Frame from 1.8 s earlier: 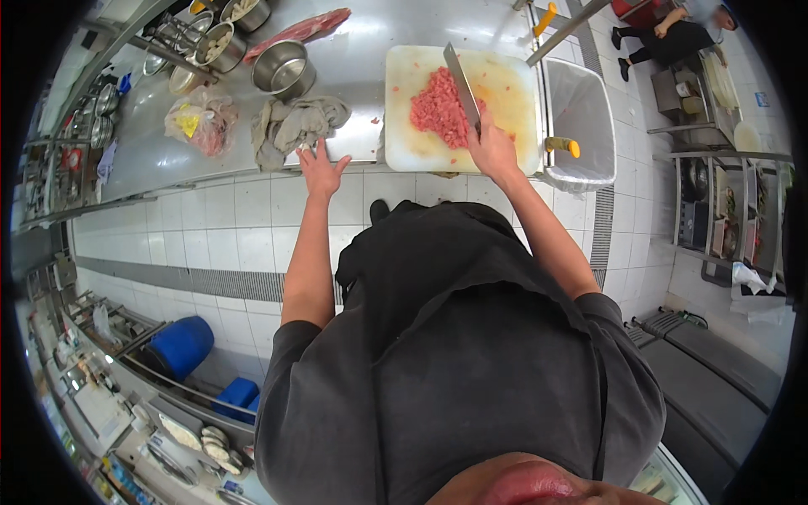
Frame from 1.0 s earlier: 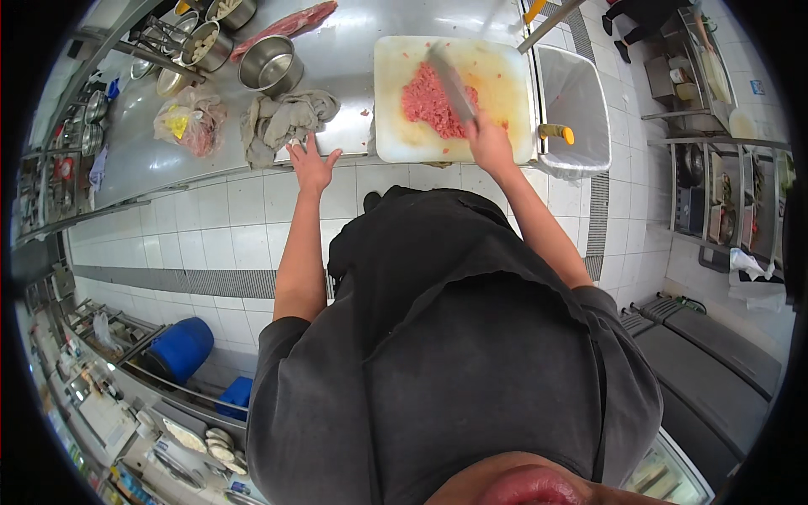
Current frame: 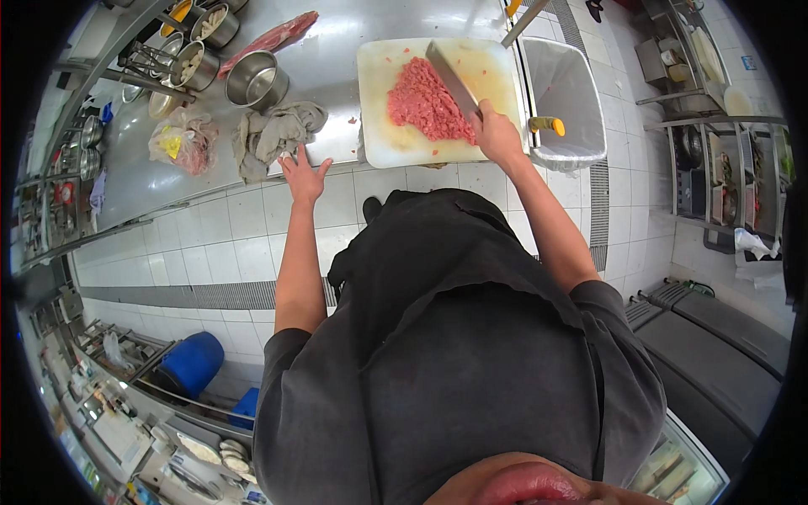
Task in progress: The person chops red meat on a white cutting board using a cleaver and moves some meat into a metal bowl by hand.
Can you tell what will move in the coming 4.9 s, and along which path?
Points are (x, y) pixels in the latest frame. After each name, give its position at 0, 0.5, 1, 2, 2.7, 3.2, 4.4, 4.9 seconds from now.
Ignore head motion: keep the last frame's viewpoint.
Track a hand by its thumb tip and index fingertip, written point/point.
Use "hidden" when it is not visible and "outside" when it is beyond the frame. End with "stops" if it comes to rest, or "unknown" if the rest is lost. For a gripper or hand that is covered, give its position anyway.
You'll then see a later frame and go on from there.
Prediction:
steel cleaver: (452, 80) (452, 95) (497, 104) (443, 67) (435, 90) (428, 70) (439, 131) (464, 66)
right hand: (472, 117)/(481, 115) (471, 124)/(481, 122) (507, 143)/(506, 144) (457, 110)/(466, 108) (456, 117)/(465, 111) (446, 121)/(455, 115) (480, 151)/(473, 138) (490, 100)/(491, 101)

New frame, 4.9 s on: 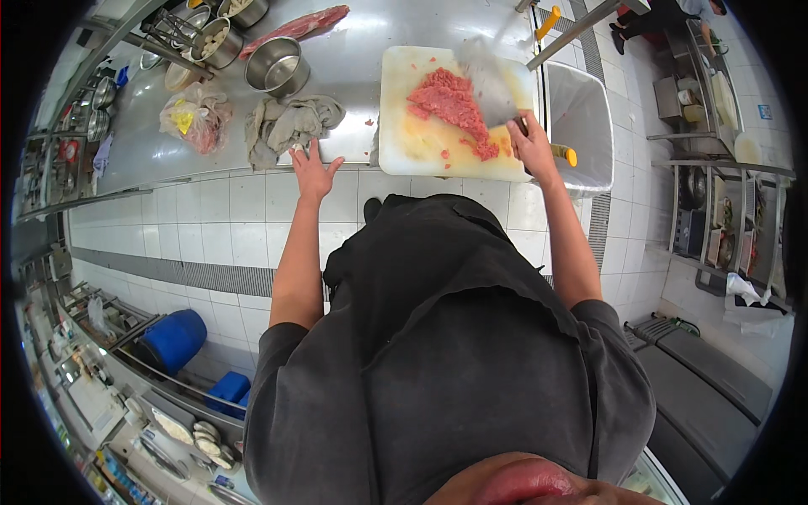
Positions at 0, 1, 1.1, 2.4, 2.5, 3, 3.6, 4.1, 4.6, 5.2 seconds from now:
steel cleaver: (489, 83) (479, 91) (476, 98) (491, 111) (510, 102) (449, 77) (460, 96) (449, 100) (438, 113) (433, 129)
empty metal bowl: (276, 67) (276, 67) (276, 67) (281, 65) (278, 66) (333, 77) (340, 72) stops
left hand: (342, 159)/(312, 138) (344, 157)/(313, 135) (344, 157)/(313, 136) (287, 95)/(267, 81) (288, 94)/(272, 83) (329, 106)/(321, 101) (344, 101)/(336, 95) (351, 124)/(350, 119) (335, 157)/(334, 151) (323, 228)/(319, 221)
right hand: (510, 121)/(510, 122) (492, 134)/(501, 130) (492, 133)/(501, 128) (509, 145)/(516, 145) (523, 140)/(527, 142) (485, 93)/(491, 90) (474, 137)/(482, 135) (466, 142)/(477, 139) (460, 153)/(469, 151) (462, 157)/(471, 154)

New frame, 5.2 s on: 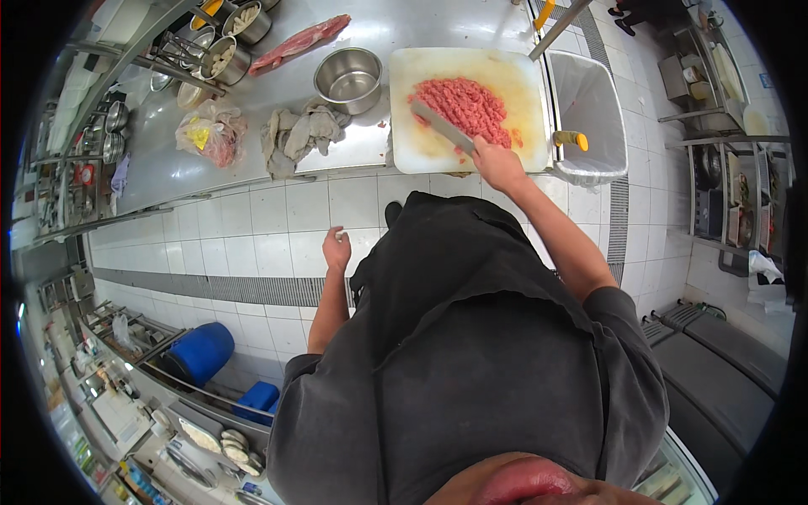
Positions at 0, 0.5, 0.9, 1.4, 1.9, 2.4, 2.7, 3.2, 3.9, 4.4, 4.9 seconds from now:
steel cleaver: (443, 126) (465, 109) (479, 116) (485, 107) (536, 150) (471, 98) (489, 62) (469, 86) (474, 72) (485, 103) (492, 98)
empty metal bowl: (348, 80) (348, 80) (348, 80) (348, 80) (348, 80) (348, 80) (348, 80) (348, 80) (354, 97) (358, 104) (360, 103)
pile of minced red meat: (463, 107) (463, 107) (463, 107) (463, 107) (463, 107) (447, 109) stops
left hand: (345, 233)/(340, 228) (354, 263)/(348, 258) (358, 263)/(353, 259) (355, 259)/(350, 257) (366, 270)/(360, 265) (358, 244)/(353, 241) (358, 262)/(354, 260) (344, 232)/(338, 224) (364, 133)/(349, 127) (362, 137)/(349, 130) (352, 168)/(332, 149)
right hand: (474, 151)/(482, 147) (499, 129)/(504, 125) (515, 134)/(522, 131) (519, 127)/(524, 123) (538, 175)/(541, 179) (486, 138)/(495, 131) (494, 119)/(504, 108) (487, 121)/(497, 117) (485, 120)/(495, 118) (502, 142)/(506, 139) (505, 134)/(510, 134)

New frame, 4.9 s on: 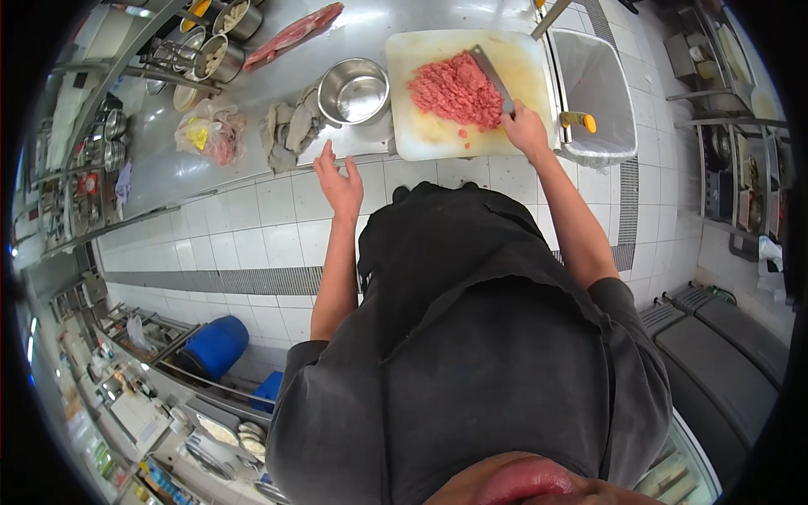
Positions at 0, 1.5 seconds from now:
steel cleaver: (492, 78) (512, 110)
left hand: (351, 158)/(330, 140) (462, 71)/(442, 46)
right hand: (507, 115)/(513, 115) (502, 146)/(512, 141)

